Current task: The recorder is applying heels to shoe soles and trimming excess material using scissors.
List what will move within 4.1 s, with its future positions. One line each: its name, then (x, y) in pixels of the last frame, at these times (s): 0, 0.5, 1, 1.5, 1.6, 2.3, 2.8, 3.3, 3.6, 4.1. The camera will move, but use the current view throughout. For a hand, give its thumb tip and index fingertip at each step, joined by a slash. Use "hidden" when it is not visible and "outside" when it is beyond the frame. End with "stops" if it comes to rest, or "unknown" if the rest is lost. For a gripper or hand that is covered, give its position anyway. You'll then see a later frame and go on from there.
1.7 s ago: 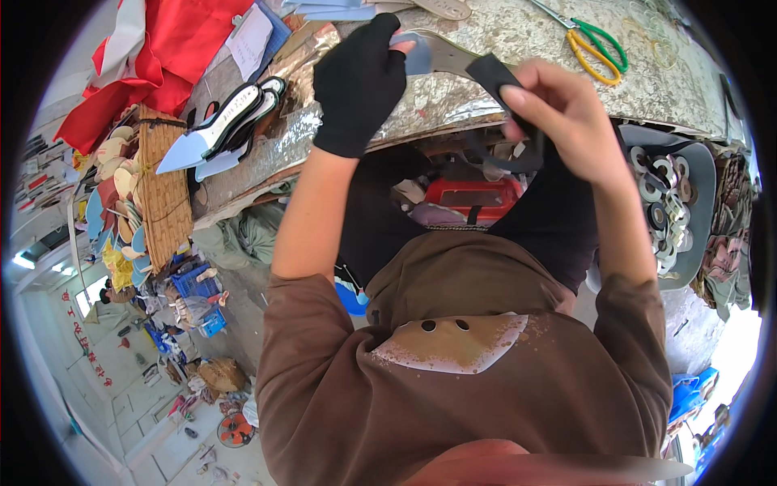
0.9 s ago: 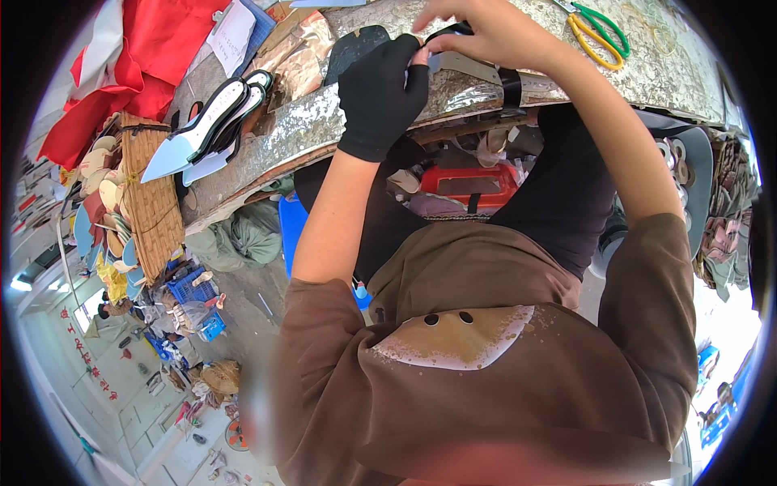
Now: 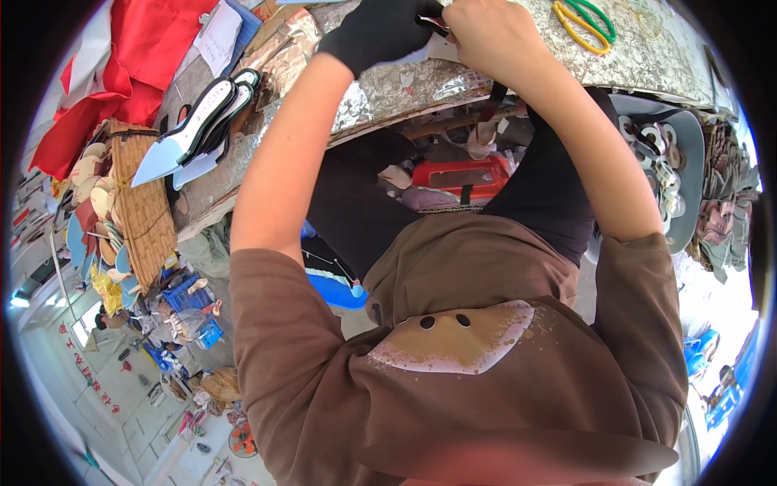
shoe sole with blue pointed toe: (442, 49) (466, 56) (494, 64) (495, 69) (497, 68) (466, 161) (408, 177) (423, 175) (409, 175) (383, 219)
short black binding strip: (495, 95) (478, 42) (508, 52) (507, 58) (513, 55) (503, 144) (384, 107) (352, 91) (328, 114) (246, 279)
left hand: (438, 29)/(430, 25) (442, 46)/(444, 46) (475, 57)/(487, 51) (475, 61)/(483, 53) (478, 62)/(482, 52) (477, 173)/(457, 153) (402, 146)/(401, 132) (401, 109)/(404, 107) (389, 122)/(390, 122) (416, 188)/(395, 166)
right hand: (465, 42)/(471, 34) (505, 56)/(506, 46) (529, 63)/(540, 58) (525, 64)/(539, 62) (532, 65)/(546, 64) (532, 125)/(555, 133) (461, 151)/(462, 143) (427, 148)/(442, 142) (441, 165)/(454, 159) (455, 168)/(439, 166)

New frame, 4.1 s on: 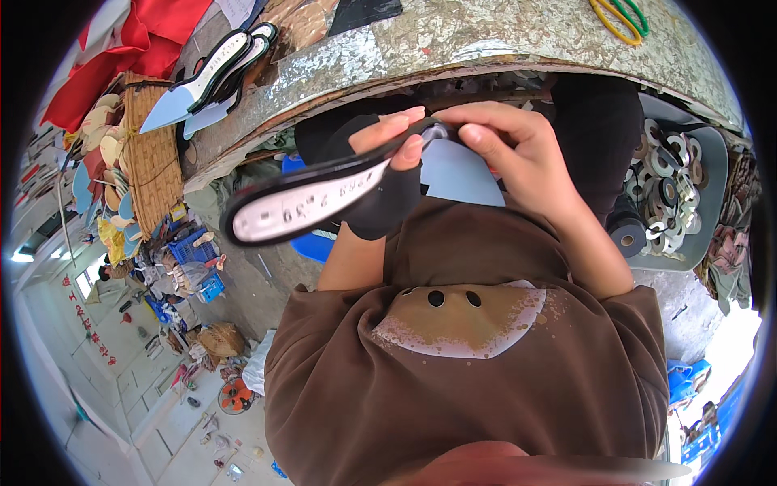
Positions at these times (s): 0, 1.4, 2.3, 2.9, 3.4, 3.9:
green and yellow scissors: (619, 17) (619, 17) (573, 39) (479, 167) (562, 117) outside
shoe sole with blue pointed toe: (379, 170) (400, 95) (375, 91) (452, 197) (340, 132) (370, 103)
short black binding strip: (231, 219) outside (259, 25) (472, 287) (192, 152) (245, 59)
left hand: (415, 139)/(395, 115) (401, 65)/(436, 81) (389, 63)/(394, 66) (444, 136)/(457, 135) (355, 114)/(366, 89) (362, 76)/(376, 84)
right hand: (461, 126)/(445, 124) (478, 132)/(473, 90) (590, 61)/(594, 29) (463, 199)/(470, 130) (541, 125)/(536, 88) (470, 120)/(472, 127)

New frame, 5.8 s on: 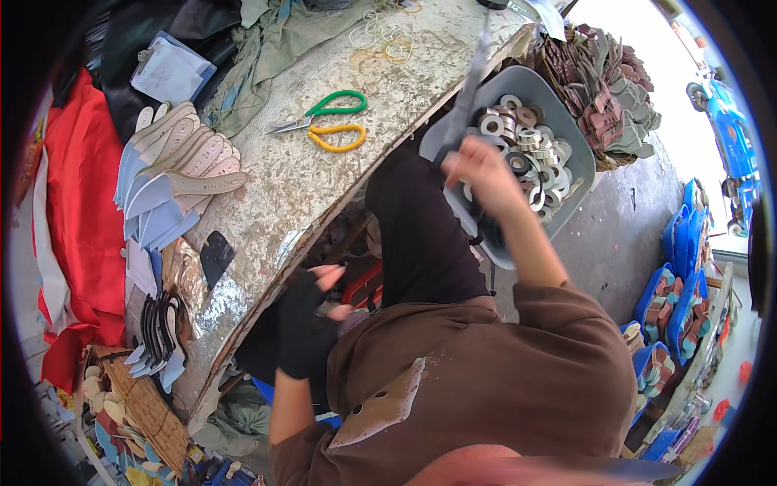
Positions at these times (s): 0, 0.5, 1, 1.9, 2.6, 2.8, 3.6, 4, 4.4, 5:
green and yellow scissors: (321, 123) (321, 123) (321, 123) (321, 123) (321, 123) (321, 123) (319, 121) (329, 191) (342, 298) (327, 170)
long black binding strip: (464, 103) (418, 229) (371, 298) (298, 293) (305, 294) (305, 290) (293, 282) (284, 289) (297, 284) (293, 305)
left hand: (345, 304)/(332, 279) (256, 346)/(271, 282) (239, 353)/(254, 351) (335, 292)/(325, 288) (341, 302)/(327, 301) (341, 303)/(327, 306) (305, 301)/(308, 299) (290, 309)/(295, 308) (299, 301)/(302, 301) (302, 308)/(300, 303)
right hand: (443, 166)/(444, 165) (458, 338)/(437, 337) (527, 171)/(530, 179) (313, 303)/(308, 281) (327, 294)/(328, 275) (326, 291)/(326, 279) (348, 124)/(330, 102) (344, 201)/(329, 171) (360, 317)/(343, 282) (349, 176)/(337, 148)

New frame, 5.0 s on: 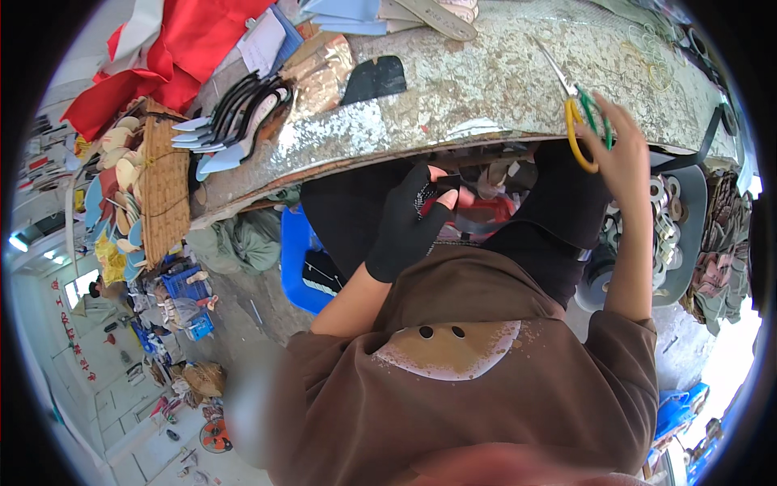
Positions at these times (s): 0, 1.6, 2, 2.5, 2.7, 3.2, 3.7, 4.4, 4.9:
green and yellow scissors: (579, 109) (587, 81) stops
shoe sole with blue pointed toe: (419, 7) (390, 24) (412, 8) (410, 1) (429, 4) (424, 2) (414, 3) (441, 77) (406, 95)
long black binding strip: (447, 186) (500, 170) (432, 2) (510, 82) (529, 101) (534, 104) (530, 104) (486, 84) (476, 99)
left hand: (455, 195)/(456, 190) (373, 41)/(374, 2) (385, 16)/outside (394, 42)/(388, 9) (398, 53)/(395, 7) (404, 55)/(406, 15) (400, 59)/(397, 28) (410, 63)/(393, 27) (383, 96)/(372, 79)
right hand: (581, 129)/(588, 100) (489, 176)/(484, 186) (418, 23)/(445, 12) outside (438, 1)/outside outside outside (472, 99)/(486, 78) (502, 105)/(486, 114)

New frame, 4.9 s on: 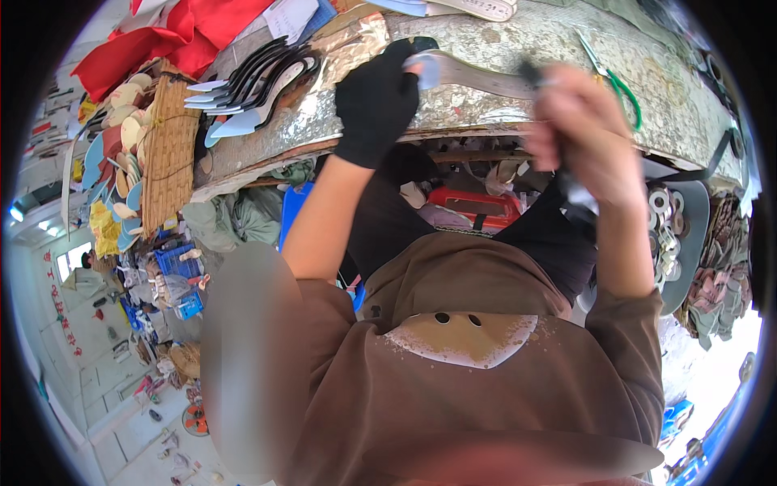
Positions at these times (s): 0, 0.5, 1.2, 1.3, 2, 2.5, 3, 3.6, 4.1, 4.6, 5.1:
shoe sole with blue pointed toe: (452, 70) (488, 79) (493, 85) (497, 86) (484, 86) (503, 96) (538, 107) (505, 162) (457, 169) (469, 164) (471, 175)
long black binding strip: (534, 79) (541, 118) (534, 115) (539, 115) (550, 162) (573, 206) (568, 97) (551, 162) (521, 147) (463, 101) (479, 158)
left hand: (424, 70)/(415, 53) (451, 66)/(450, 40) (459, 78)/(456, 72) (458, 82)/(457, 75) (485, 70)/(492, 64) (503, 91)/(506, 91) (534, 108)/(523, 96) (503, 173)/(492, 150) (483, 183)/(469, 170) (452, 112)/(459, 93) (463, 116)/(468, 123)
right hand: (560, 88)/(540, 96) (477, 48)/(467, 42) (482, 63)/(484, 60) (487, 68)/(489, 66) (506, 71)/(517, 70) (541, 89)/(546, 85) (561, 95)/(577, 94) (570, 156)/(592, 166) (577, 150)/(576, 138) (482, 132)/(493, 127) (488, 176)/(503, 174)

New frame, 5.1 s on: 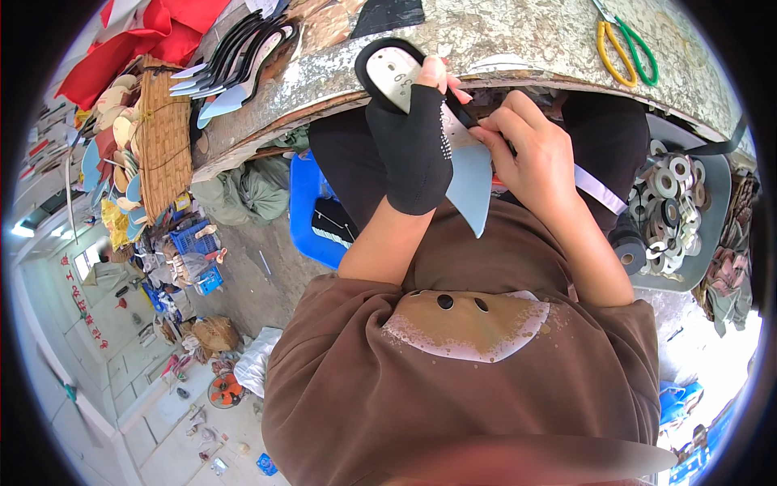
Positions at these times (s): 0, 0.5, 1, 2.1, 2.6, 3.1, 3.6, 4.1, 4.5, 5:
green and yellow scissors: (619, 39) (619, 39) (619, 39) (624, 37) (514, 221) (521, 197) (620, 48) (614, 15) stops
shoe sole with blue pointed toe: (452, 131) (439, 138) (447, 150) (413, 88) (446, 177) (494, 207) (434, 100) (438, 125) (378, 111) (269, 72)
long black binding strip: (461, 112) (496, 127) (490, 120) (502, 97) (529, 114) (554, 136) (597, 167) stops
left hand: (429, 66)/(440, 73) (461, 127)/(454, 103) (501, 135)/(486, 115) (423, 58)/(436, 70) (482, 133)/(468, 105) (497, 154)/(507, 151) (403, 60)/(418, 69) (450, 107)/(445, 106) (373, 74)/(400, 82) (378, 35)/(355, 17)
right hand: (475, 131)/(493, 127) (508, 111)/(491, 112) (481, 125)/(495, 123) (641, 57)/(640, 37) (489, 253)/(508, 164) (495, 215)/(508, 156) (604, 46)/(605, 19) (469, 131)/(489, 142) (455, 148)/(473, 155) outside

